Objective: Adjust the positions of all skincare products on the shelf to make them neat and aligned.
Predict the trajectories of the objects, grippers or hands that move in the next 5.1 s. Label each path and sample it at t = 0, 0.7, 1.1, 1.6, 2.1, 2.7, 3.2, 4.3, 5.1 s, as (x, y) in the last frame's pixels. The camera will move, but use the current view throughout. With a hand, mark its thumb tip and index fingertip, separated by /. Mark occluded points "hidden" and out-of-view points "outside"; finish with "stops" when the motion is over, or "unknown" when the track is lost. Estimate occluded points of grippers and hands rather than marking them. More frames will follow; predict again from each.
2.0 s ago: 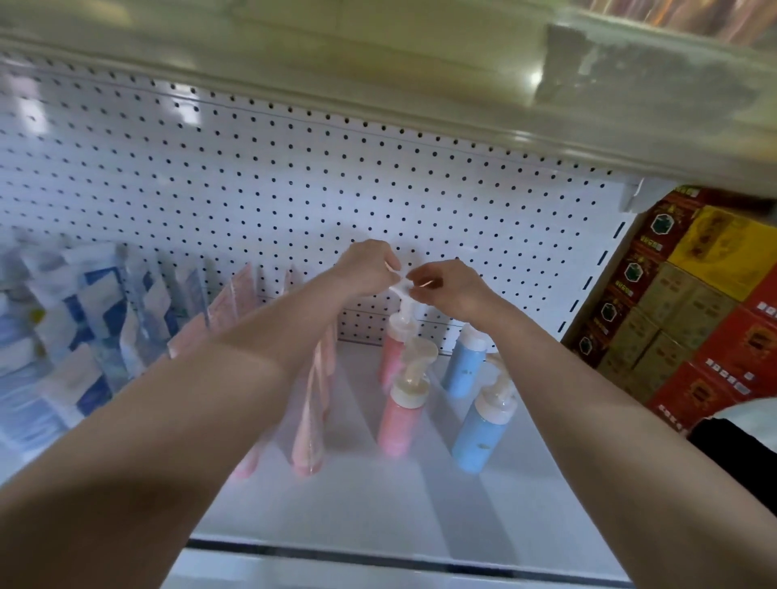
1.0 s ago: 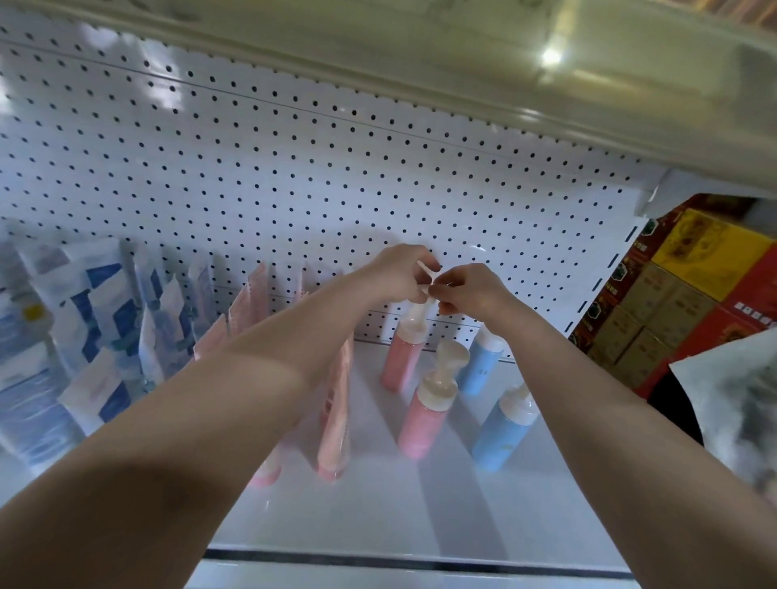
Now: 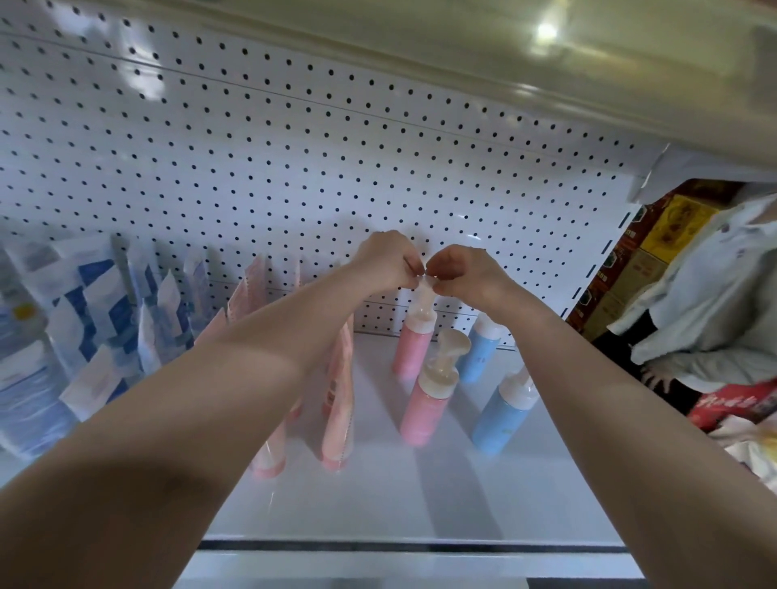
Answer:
pink pump bottle: (415, 334) (414, 336) (399, 338) stops
pink tube: (270, 452) (270, 452) (270, 452) (270, 452) (258, 440) (254, 421) stops
pink tube: hidden hidden hidden hidden hidden hidden (268, 340) (283, 350) (282, 348)
left hand: (413, 283)/(423, 273) (415, 282)/(417, 267) (405, 286)/(409, 270) (278, 345)/(290, 322) (276, 383)/(278, 354) (263, 382)/(286, 365) (250, 297)/(285, 304) (290, 333)/(295, 325) (284, 277)/(302, 280)
right hand: (437, 290)/(428, 269) (440, 290)/(430, 266) (445, 297)/(426, 276) (344, 373)/(351, 359) (353, 391)/(344, 358) (367, 389)/(344, 367) (387, 328)/(363, 320) (339, 335)/(331, 330) (367, 281)/(353, 279)

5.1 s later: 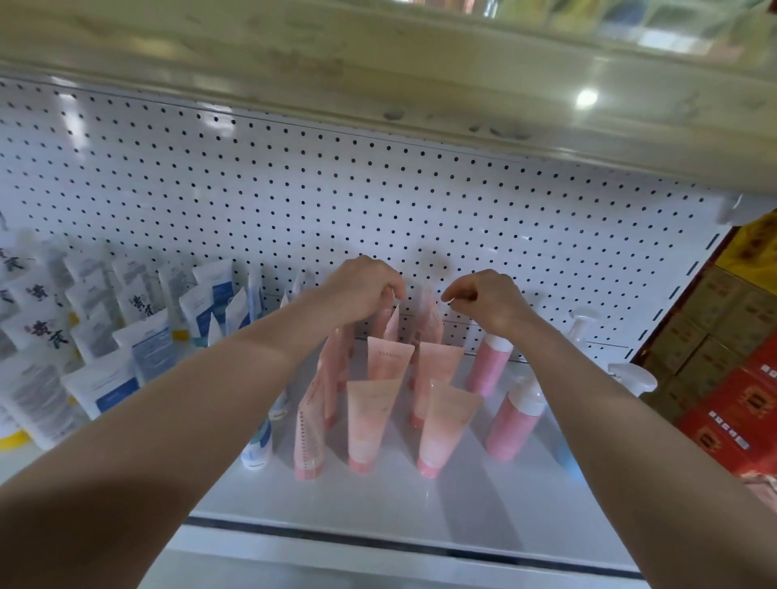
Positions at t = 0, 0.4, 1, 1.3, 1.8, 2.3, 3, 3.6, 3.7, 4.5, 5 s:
left hand: (384, 298)/(399, 300) (395, 315)/(400, 312) (386, 316)/(399, 314) (396, 318)/(397, 315) (402, 316)/(389, 323) (378, 310)/(398, 310) (383, 286)/(394, 295) (372, 281)/(393, 287) (373, 280)/(396, 288) (384, 290)/(397, 292) (369, 279)/(390, 279)
right hand: (457, 302)/(443, 299) (446, 314)/(430, 307) (433, 322)/(433, 318) (435, 321)/(433, 319) (436, 321)/(433, 319) (435, 310)/(434, 311) (441, 298)/(425, 290) (428, 299)/(426, 296) (427, 298)/(425, 295) (445, 299)/(428, 295) (437, 287)/(424, 277)

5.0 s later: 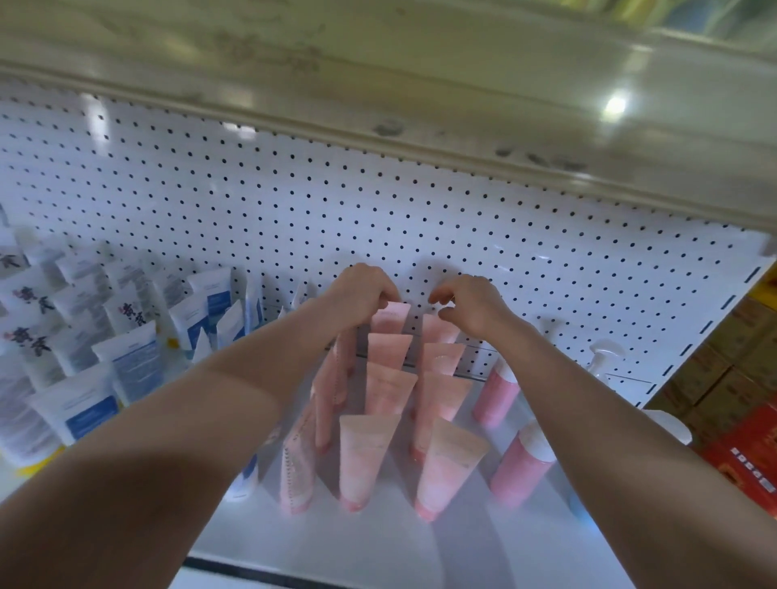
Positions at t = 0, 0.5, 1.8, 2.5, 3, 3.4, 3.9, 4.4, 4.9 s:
pink tube: (388, 318) (366, 332) (366, 332) (366, 332) hidden hidden hidden hidden hidden
pink tube: (346, 349) (346, 349) (342, 320) (336, 320) (328, 314) stops
pink tube: hidden (339, 364) (339, 364) (339, 364) (337, 366) (335, 353) (331, 355) (322, 354) (317, 344)
white and blue tube: hidden (278, 335) (294, 315) (290, 314) (273, 307) stops
left hand: (371, 297)/(394, 299) (303, 290)/(324, 292) (295, 287)/(300, 293) (286, 288)/(303, 287) (269, 314)/(286, 315) (281, 317)/(287, 314) (279, 316)/(284, 317) (260, 311)/(281, 306) (257, 353)/(274, 350)
right hand: (444, 310)/(430, 298) (380, 309)/(369, 302) (361, 307)/(365, 308) (361, 292)/(348, 292) (326, 333)/(343, 336) (345, 334)/(336, 330) (346, 332)/(331, 328) (344, 324)/(325, 323) (329, 362)/(311, 362)

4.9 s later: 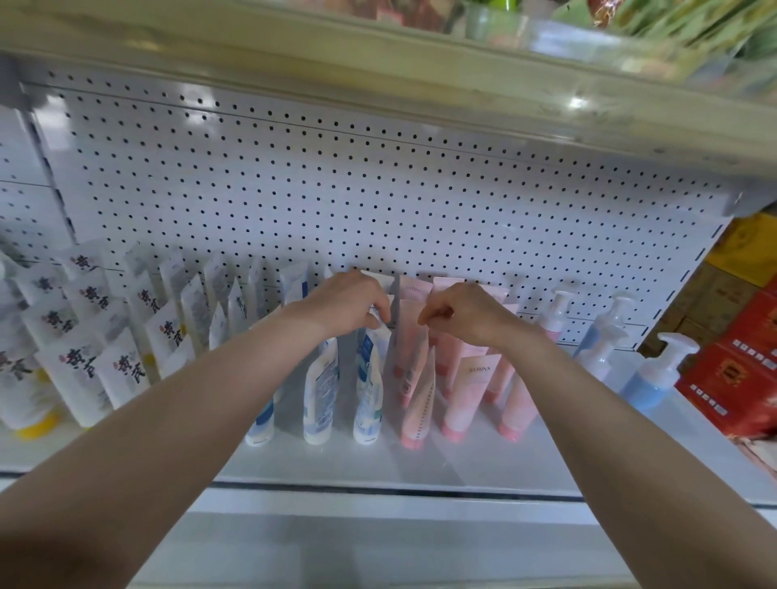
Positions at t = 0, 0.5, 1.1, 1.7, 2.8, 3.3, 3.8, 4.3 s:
left hand: (378, 321)/(390, 318) (383, 323)/(390, 321) (373, 320)/(383, 316) (374, 346)/(390, 351) (374, 356)/(384, 355) (371, 351)/(387, 349) (337, 332)/(357, 329) (313, 331)/(326, 332)
right hand: (435, 322)/(419, 325) (422, 330)/(417, 327) (425, 327)/(420, 321) (444, 372)/(427, 363) (452, 372)/(428, 359) (463, 346)/(444, 341) (448, 340)/(430, 338) (376, 358)/(366, 347)

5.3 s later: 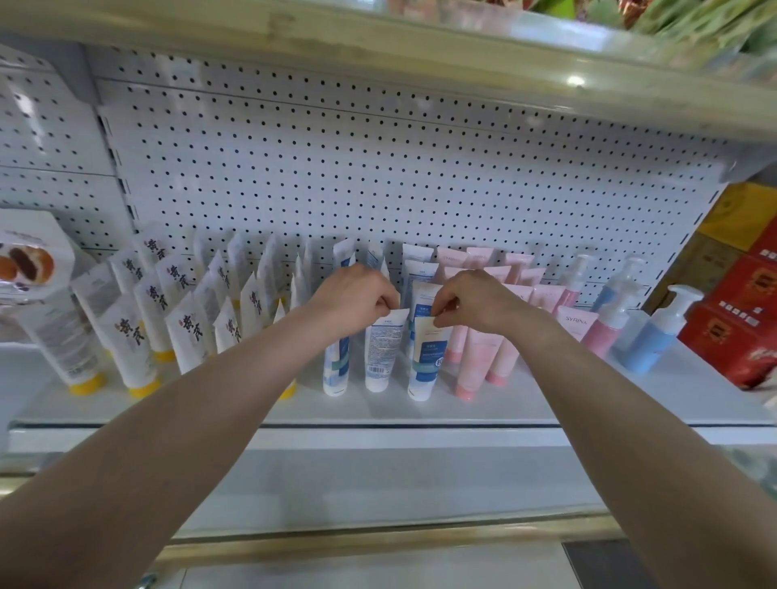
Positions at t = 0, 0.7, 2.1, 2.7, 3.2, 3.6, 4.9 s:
white and blue tube: (424, 301) (424, 301) (423, 313) hidden hidden hidden (426, 318)
white and blue tube: hidden (385, 294) (372, 301) (355, 313) (355, 313) (355, 313) (372, 311)
left hand: (383, 303)/(397, 306) (383, 268)/(397, 267) (373, 281)/(386, 276) (356, 309)/(358, 301) (341, 308)/(358, 294) (340, 314)/(353, 307) (334, 288)/(347, 287)
right hand: (436, 323)/(432, 317) (448, 274)/(435, 278) (420, 288)/(412, 286) (388, 313)/(379, 306) (389, 307)/(367, 318) (381, 326)/(380, 318) (382, 288)/(373, 285)

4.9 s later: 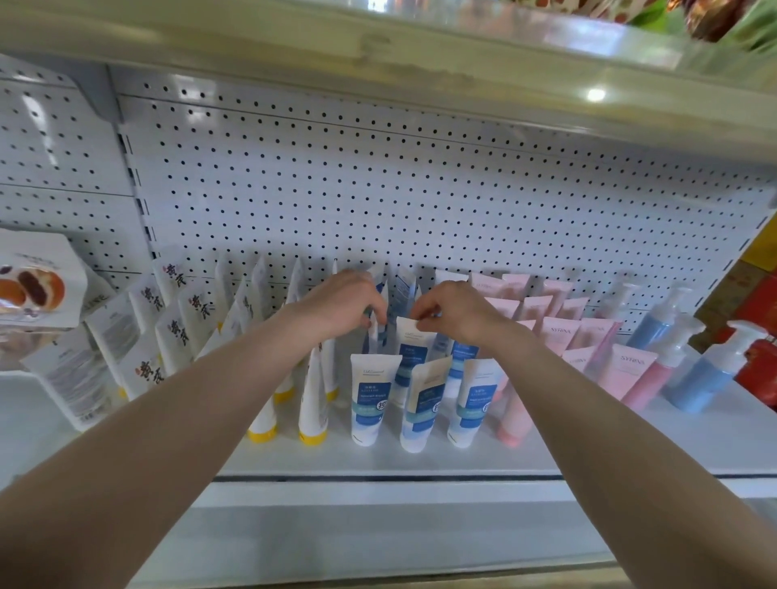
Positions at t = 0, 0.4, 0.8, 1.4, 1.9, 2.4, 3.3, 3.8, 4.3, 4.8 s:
left hand: (370, 323)/(384, 321) (373, 324)/(375, 319) (388, 281)/(378, 287) (425, 282)/(430, 282) (431, 293)/(417, 304) (419, 284)/(429, 292) (400, 269)/(411, 270) (384, 286)/(391, 278) (379, 281)/(388, 287) (389, 262)/(417, 263)
right hand: (423, 324)/(412, 320) (420, 325)/(411, 319) (446, 270)/(436, 269) (458, 282)/(449, 284) (452, 293)/(445, 294) (468, 292)/(450, 294) (458, 287)/(448, 285) (424, 296)/(417, 294) (428, 279)/(423, 280) (460, 263)/(446, 263)

